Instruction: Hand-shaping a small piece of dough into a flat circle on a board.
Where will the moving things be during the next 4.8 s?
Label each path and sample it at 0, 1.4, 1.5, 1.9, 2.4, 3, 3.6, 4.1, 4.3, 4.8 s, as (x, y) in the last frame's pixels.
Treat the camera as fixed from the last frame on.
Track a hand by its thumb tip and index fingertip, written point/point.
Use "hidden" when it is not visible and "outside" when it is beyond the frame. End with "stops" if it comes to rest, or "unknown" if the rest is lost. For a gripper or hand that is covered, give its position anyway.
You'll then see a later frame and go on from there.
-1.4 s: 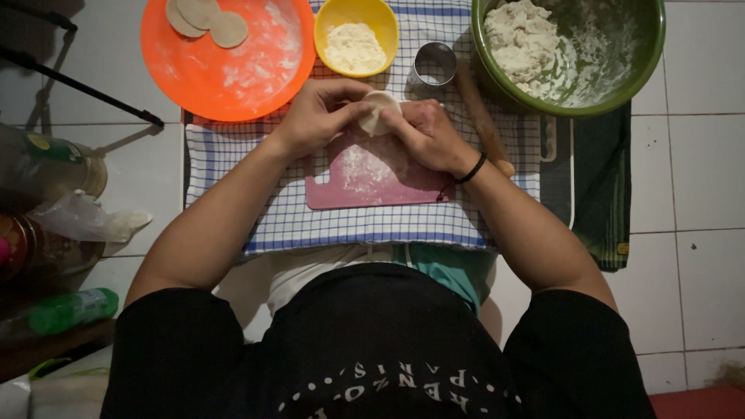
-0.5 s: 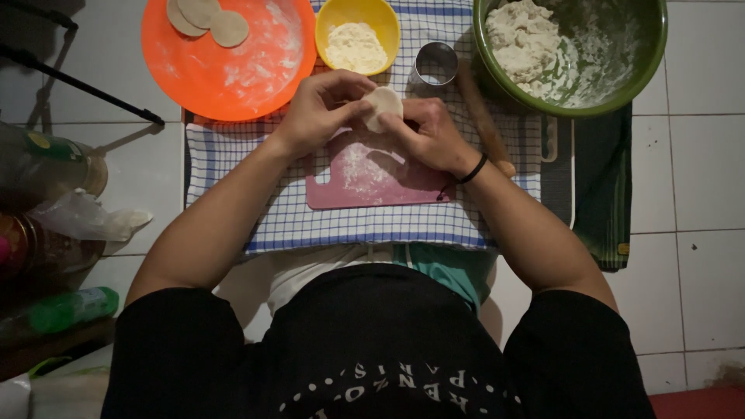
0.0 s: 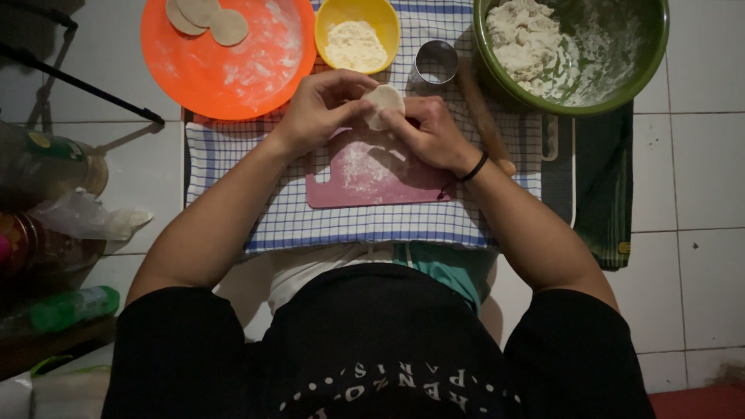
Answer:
right hand: (387, 119)/(382, 126) (391, 109)/(389, 128) (392, 108)/(390, 127) (391, 109)/(393, 128) (393, 110)/(388, 126) (387, 119)/(393, 134) (384, 121)/(386, 129) (384, 120)/(385, 130) (390, 112)/(399, 134) (388, 117)/(391, 135)

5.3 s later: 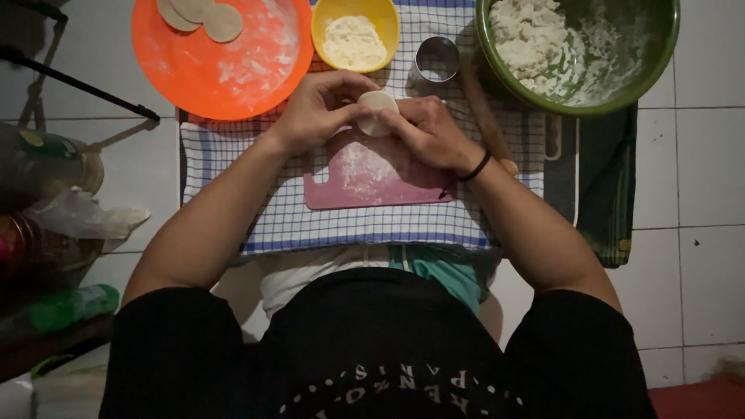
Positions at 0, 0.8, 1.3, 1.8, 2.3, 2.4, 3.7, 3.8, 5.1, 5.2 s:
right hand: (385, 118)/(384, 129) (375, 126)/(395, 144) (382, 115)/(403, 142) (388, 112)/(392, 126) stops

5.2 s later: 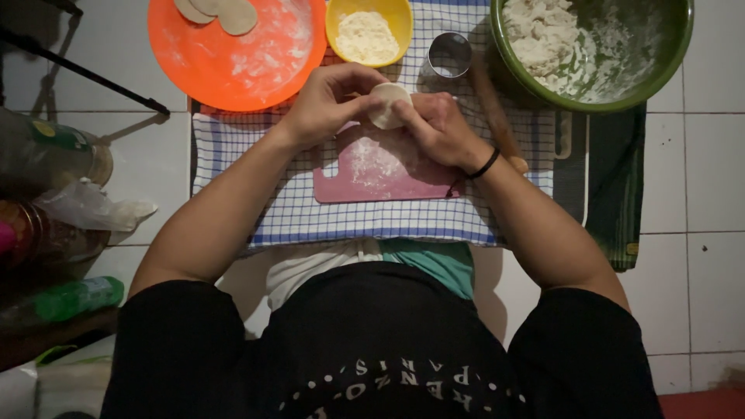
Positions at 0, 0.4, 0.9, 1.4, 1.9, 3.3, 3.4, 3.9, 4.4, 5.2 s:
right hand: (397, 109)/(397, 126) (396, 115)/(397, 128) (400, 107)/(398, 121) (398, 109)/(401, 125) (400, 109)/(392, 119) (392, 116)/(398, 130) (390, 123)/(390, 129) (394, 115)/(394, 128) (394, 115)/(387, 124) (397, 109)/(408, 127)

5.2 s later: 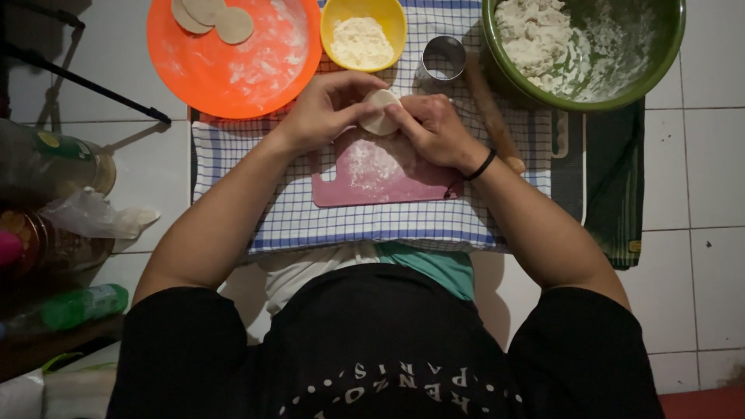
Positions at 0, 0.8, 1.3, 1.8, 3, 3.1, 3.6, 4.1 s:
right hand: (392, 111)/(404, 130) (392, 112)/(404, 129) (391, 111)/(393, 126) (392, 114)/(383, 119) (396, 105)/(398, 123) (393, 113)/(394, 126) stops

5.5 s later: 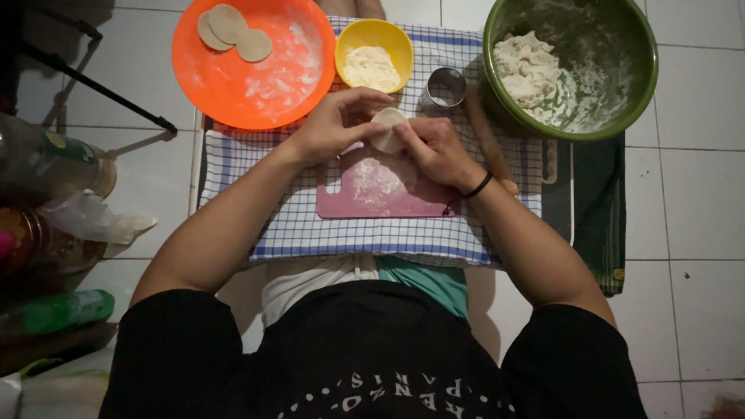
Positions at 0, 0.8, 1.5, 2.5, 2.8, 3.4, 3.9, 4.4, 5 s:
small round dough disc: (389, 129) (391, 135) (390, 131) (390, 134) (389, 133) (387, 137) (388, 140) stops
left hand: (389, 132)/(392, 97) (387, 123)/(391, 112) (388, 126)/(391, 101) (388, 119)/(390, 109) (386, 121)/(392, 107) (388, 123)/(390, 111) (388, 126)/(389, 119) (388, 129)/(389, 128) (389, 132)/(390, 132)
right hand: (398, 127)/(409, 155) (398, 129)/(411, 156) (399, 128)/(412, 154) (398, 126)/(407, 156) (398, 122)/(407, 156) (395, 128)/(410, 153) (394, 129)/(404, 151) (390, 137)/(406, 154) (389, 144)/(407, 154)

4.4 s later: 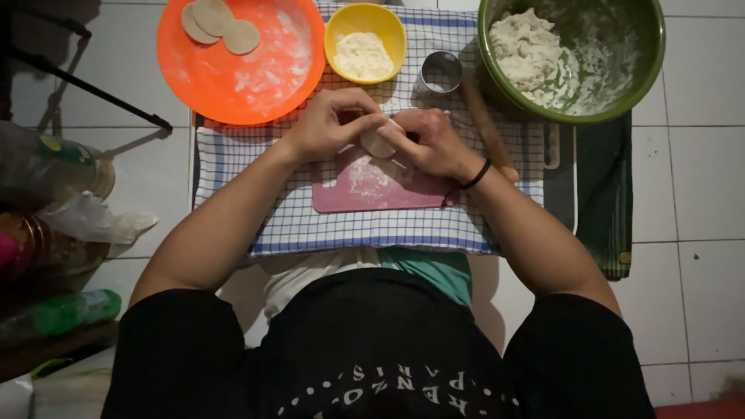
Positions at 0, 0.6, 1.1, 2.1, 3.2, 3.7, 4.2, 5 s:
small round dough disc: (378, 137) (383, 137) (385, 136) (382, 132) (388, 127) (395, 122) (386, 121) (391, 116)
left hand: (381, 121)/(383, 121) (382, 125)/(384, 125) (382, 126)/(383, 123) (380, 130)/(377, 128) (390, 126)/(387, 101) (391, 112)/(390, 109) (390, 118)/(386, 111) (395, 116)/(392, 107)
right hand: (383, 130)/(400, 147) (382, 137)/(402, 147) (384, 139)/(402, 147) (381, 145)/(401, 152) (381, 139)/(407, 150) (383, 136)/(409, 148) stops

